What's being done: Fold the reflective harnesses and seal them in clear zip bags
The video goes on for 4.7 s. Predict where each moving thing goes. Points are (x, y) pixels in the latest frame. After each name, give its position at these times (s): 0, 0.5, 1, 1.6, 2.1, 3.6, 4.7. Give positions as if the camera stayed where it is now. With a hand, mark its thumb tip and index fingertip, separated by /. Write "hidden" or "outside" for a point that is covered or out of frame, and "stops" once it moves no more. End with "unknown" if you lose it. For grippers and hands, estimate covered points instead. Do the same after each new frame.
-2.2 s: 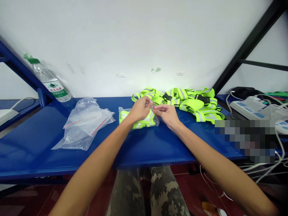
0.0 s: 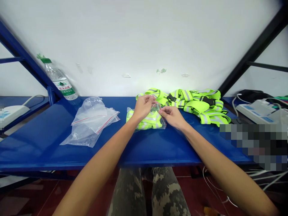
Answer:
clear zip bag with folded reflective harness: (148, 119) (148, 119) (147, 119) (146, 119) (145, 119) (146, 120) (144, 124)
left hand: (155, 95)/(156, 100) (153, 100)/(155, 99) (157, 104)/(157, 102) (156, 108)/(157, 106) (153, 105)/(155, 102) (156, 108)/(156, 102) (155, 109)/(152, 104)

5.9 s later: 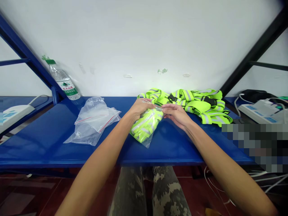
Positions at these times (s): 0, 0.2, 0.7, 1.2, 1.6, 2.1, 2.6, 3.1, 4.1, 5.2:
clear zip bag with folded reflective harness: (146, 124) (147, 125) (149, 126) (148, 122) (148, 123) (148, 122) (145, 119) (145, 117) (133, 98) (131, 98)
neon reflective harness with black buckle: (159, 97) (159, 97) (159, 97) (159, 97) (159, 97) (159, 97) (159, 97) (159, 97) (159, 102) (155, 102)
left hand: (157, 108)/(153, 102) (158, 108)/(153, 101) (158, 110)/(155, 103) (154, 105)/(152, 97) (154, 102)/(153, 95) (153, 100)/(154, 96) (148, 97)/(149, 94) (154, 96)/(147, 90) (136, 102)/(135, 92) (149, 91)/(154, 91)
right hand: (161, 111)/(162, 107) (161, 111)/(162, 108) (159, 113)/(161, 109) (158, 112)/(160, 108) (156, 111)/(158, 112) (157, 109)/(165, 116) (157, 110)/(165, 119) (156, 108)/(158, 115) (165, 113)/(167, 116) (161, 110)/(164, 101)

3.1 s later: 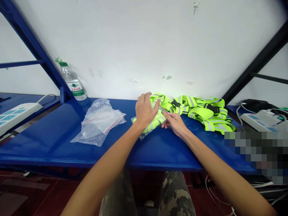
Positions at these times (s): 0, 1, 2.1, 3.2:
clear zip bag with folded reflective harness: (151, 120) (139, 101) (137, 101) hidden
neon reflective harness with black buckle: (164, 103) (164, 106) (159, 106) (167, 100)
left hand: (160, 101)/(153, 95) (141, 105)/(140, 96) (154, 95)/(159, 95) (138, 96)/(133, 83)
right hand: (162, 112)/(163, 119) (169, 117)/(171, 120) (166, 114)/(168, 105) (200, 91)/(208, 92)

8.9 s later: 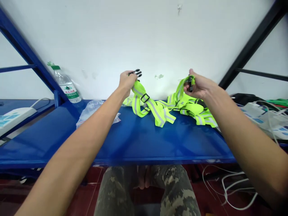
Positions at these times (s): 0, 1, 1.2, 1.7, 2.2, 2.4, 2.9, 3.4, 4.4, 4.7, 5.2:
right hand: (189, 71)/(189, 79) (170, 101)/(171, 96) (164, 98)/(171, 93) (162, 98)/(162, 85) (157, 100)/(158, 85) (160, 97)/(161, 83) (185, 74)/(184, 76) (194, 64)/(180, 74) (175, 81)/(163, 92) (170, 84)/(161, 95) (168, 86)/(161, 97)

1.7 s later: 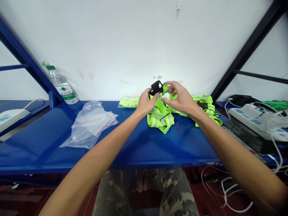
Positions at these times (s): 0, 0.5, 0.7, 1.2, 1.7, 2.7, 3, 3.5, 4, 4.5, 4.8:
neon reflective harness with black buckle: (161, 110) (159, 111) (159, 111) (160, 109) (161, 109) (159, 113) (159, 113) (158, 114) (160, 118) (155, 112) (156, 103)
left hand: (160, 94)/(158, 89) (161, 100)/(164, 93) (156, 100)/(162, 93) (144, 78)/(146, 77) (144, 79)/(145, 73) (157, 94)/(155, 99) (159, 95)/(156, 100) (154, 106)/(155, 105) (158, 108)/(163, 98) (155, 91)/(156, 87) (148, 89)/(148, 85)
right hand: (161, 99)/(161, 86) (156, 101)/(157, 86) (159, 98)/(160, 85) (185, 75)/(184, 77) (193, 65)/(180, 76) (174, 82)/(162, 93) (170, 86)/(160, 97) (167, 87)/(161, 98) (170, 99)/(172, 97) (165, 106)/(166, 91) (189, 85)/(183, 80)

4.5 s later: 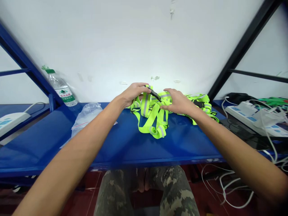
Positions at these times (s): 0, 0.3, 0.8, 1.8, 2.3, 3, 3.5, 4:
neon reflective harness with black buckle: (153, 112) (154, 103) (147, 110) (160, 95) (161, 89) (152, 109) (167, 88) (156, 94)
left hand: (151, 92)/(153, 88) (145, 90)/(145, 86) (150, 86)/(148, 86) (131, 90)/(134, 88) (126, 79)/(132, 78) (159, 81)/(158, 73) (137, 93)/(138, 89) (139, 76)/(134, 69)
right hand: (162, 106)/(163, 92) (185, 85)/(179, 80) (160, 108)/(165, 106) (190, 78)/(193, 73) (200, 69)/(210, 65) (155, 104)/(154, 96) unknown

